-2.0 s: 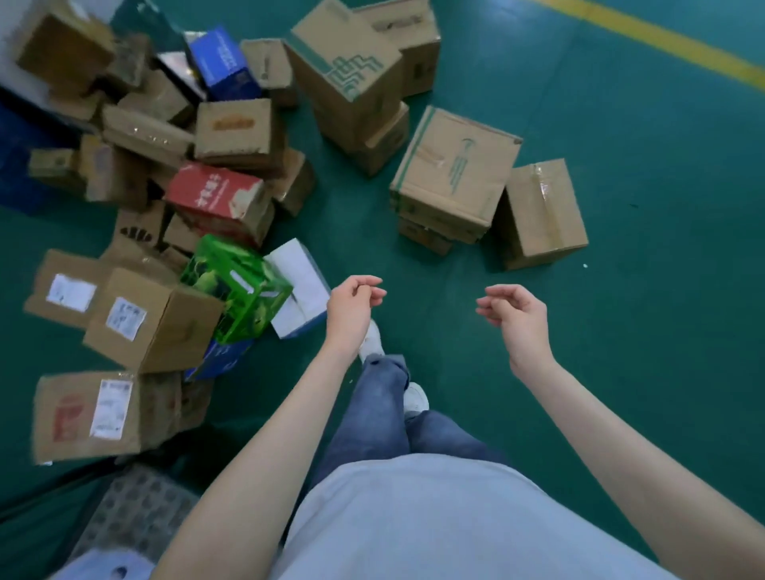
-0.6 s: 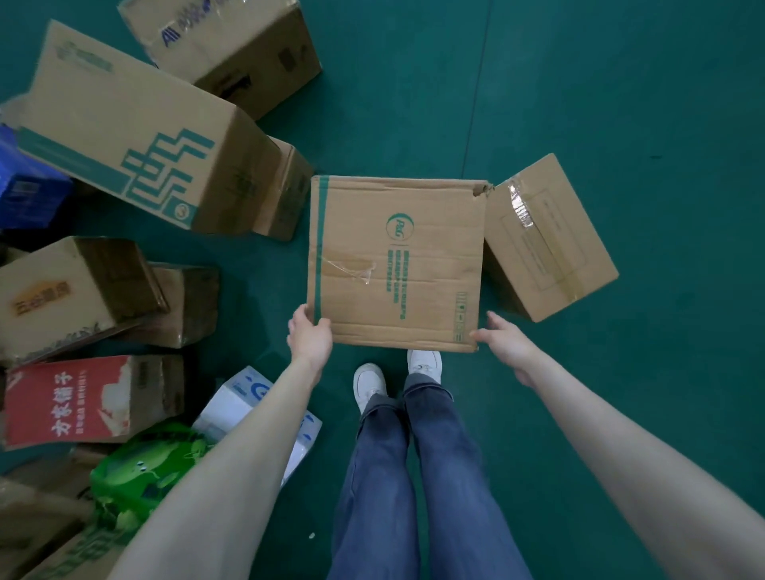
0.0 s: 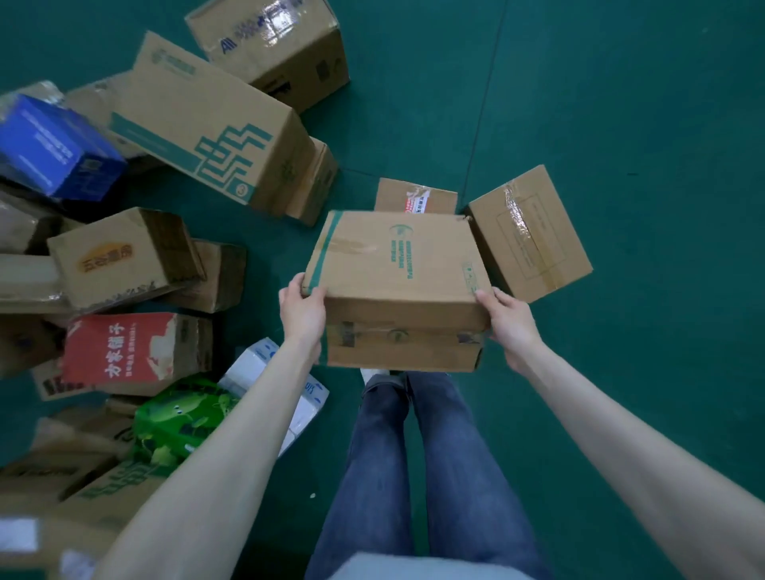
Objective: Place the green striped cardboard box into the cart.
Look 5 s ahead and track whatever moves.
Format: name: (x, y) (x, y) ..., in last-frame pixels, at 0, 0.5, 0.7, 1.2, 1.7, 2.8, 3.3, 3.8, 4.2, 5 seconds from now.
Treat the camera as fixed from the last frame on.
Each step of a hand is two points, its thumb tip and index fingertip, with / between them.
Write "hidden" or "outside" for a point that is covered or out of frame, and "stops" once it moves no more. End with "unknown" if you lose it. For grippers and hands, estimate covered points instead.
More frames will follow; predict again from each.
green striped cardboard box: (400, 285) (334, 422) (302, 513) outside outside outside outside outside outside outside
left hand: (318, 285)/(303, 272) (275, 460)/(251, 449) (284, 550)/(261, 541) outside outside outside outside outside outside outside
right hand: (478, 292)/(477, 289) (442, 337)/(427, 340) (394, 371)/(378, 362) outside outside outside outside outside outside outside

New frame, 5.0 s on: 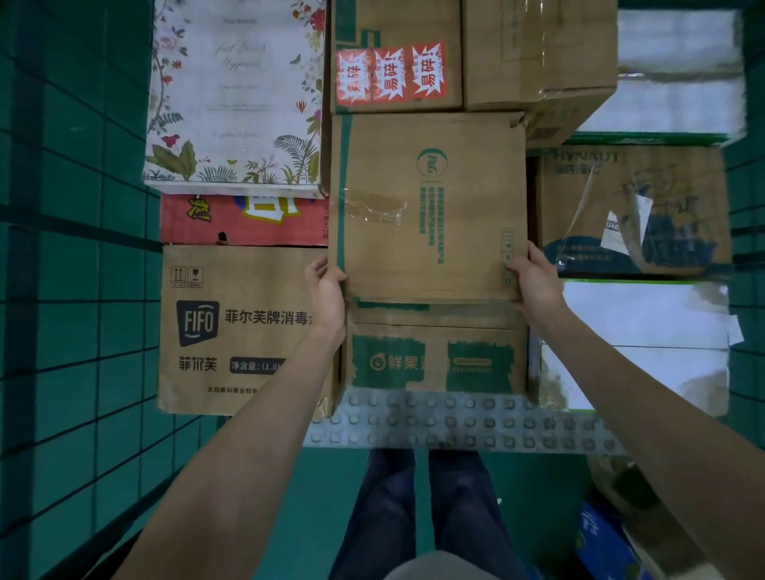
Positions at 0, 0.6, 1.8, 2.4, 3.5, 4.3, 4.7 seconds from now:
green striped cardboard box: (429, 212) (425, 246) (655, 202) (616, 120) (663, 43) (674, 35) (673, 21)
left hand: (344, 277)/(333, 262) (319, 218)/(310, 202) (747, 138)/(733, 101) (645, 167)/(619, 141) (722, 90)/(689, 52) (675, 70)/(680, 44) (712, 44)/(683, 64)
right hand: (509, 263)/(501, 242) (534, 201)/(545, 203) outside outside outside outside outside

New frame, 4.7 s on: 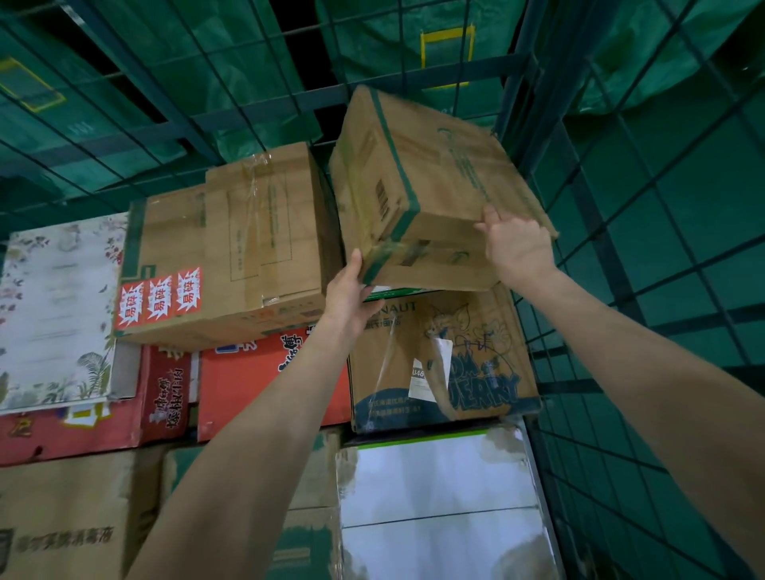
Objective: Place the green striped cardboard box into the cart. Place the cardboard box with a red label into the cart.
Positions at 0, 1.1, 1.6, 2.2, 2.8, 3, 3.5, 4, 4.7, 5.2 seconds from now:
green striped cardboard box: (433, 194) (476, 200) (483, 182) (486, 170) (474, 168) stops
left hand: (362, 255)/(367, 262) (467, 216)/(444, 214) (452, 201)/(440, 194) (438, 212)/(430, 191) (406, 375)/(431, 374) (404, 467)/(431, 470) outside outside outside unknown
right hand: (487, 227)/(492, 205) (531, 292)/(548, 264) (538, 281)/(559, 249) (521, 268)/(545, 241) (564, 398)/(554, 381) (569, 520)/(558, 503) outside outside unknown

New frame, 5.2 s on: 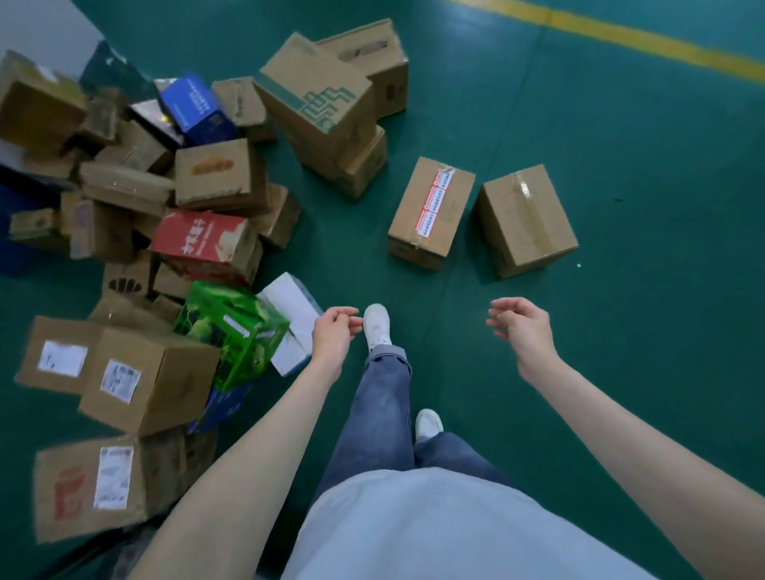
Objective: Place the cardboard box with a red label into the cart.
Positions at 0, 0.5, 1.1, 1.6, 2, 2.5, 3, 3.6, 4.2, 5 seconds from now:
cardboard box with red and white label: (430, 212) (430, 212) (430, 212) (437, 216) (442, 177) (397, 186) (321, 276) (267, 552) outside outside
left hand: (340, 320)/(356, 314) (354, 196)/(365, 196) (396, 212)/(390, 208) (403, 217)/(410, 211) (387, 178)/(397, 161) (344, 203)/(350, 182) (318, 345)/(299, 323) outside outside outside
right hand: (504, 321)/(493, 308) (486, 221)/(481, 207) (458, 233)/(471, 225) (453, 240)/(455, 224) (471, 206)/(470, 182) (461, 194)/(446, 166) (393, 240)/(365, 230) (306, 567)/outside outside outside

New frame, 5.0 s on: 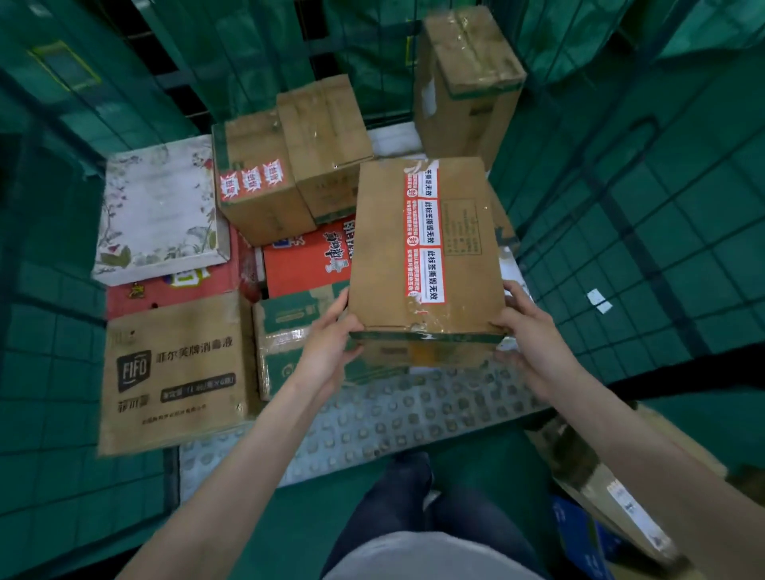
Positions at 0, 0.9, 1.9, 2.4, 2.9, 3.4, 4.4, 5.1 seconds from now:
cardboard box with red and white label: (427, 257) (410, 152) (411, 119) (403, 130) (402, 122) (409, 124) (401, 140) (399, 144)
left hand: (364, 326)/(361, 285) (366, 190)/(366, 162) (376, 150)/(366, 125) (370, 170)/(360, 146) (375, 156)/(363, 135) (385, 131)/(366, 118) (384, 148)/(370, 126) (376, 161)/(369, 133)
right hand: (490, 318)/(481, 286) (466, 170)/(460, 149) (486, 119)/(475, 97) (468, 99)/(462, 82) (463, 108)/(465, 80) (467, 108)/(468, 88) (475, 149)/(471, 135) (460, 153)/(461, 143)

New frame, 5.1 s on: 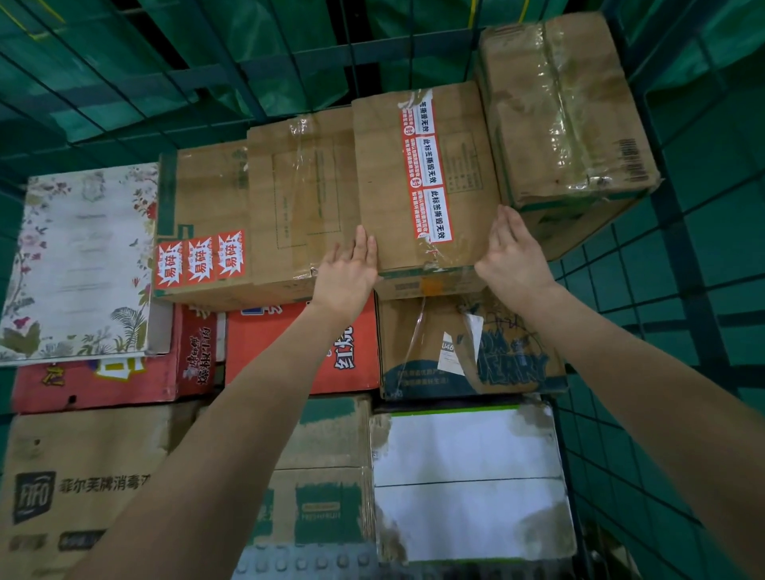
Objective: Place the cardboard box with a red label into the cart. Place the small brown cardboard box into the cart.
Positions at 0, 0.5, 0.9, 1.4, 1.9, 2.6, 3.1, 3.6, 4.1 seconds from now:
left hand: (371, 273)/(366, 227) (361, 266)/(361, 219) (361, 269)/(368, 225) (372, 296)/(372, 260) (362, 461)/(386, 464) outside outside outside outside
right hand: (506, 284)/(511, 265) (498, 269)/(503, 256) (498, 280)/(503, 266) (517, 293)/(508, 250) (524, 503)/(509, 486) outside outside outside outside

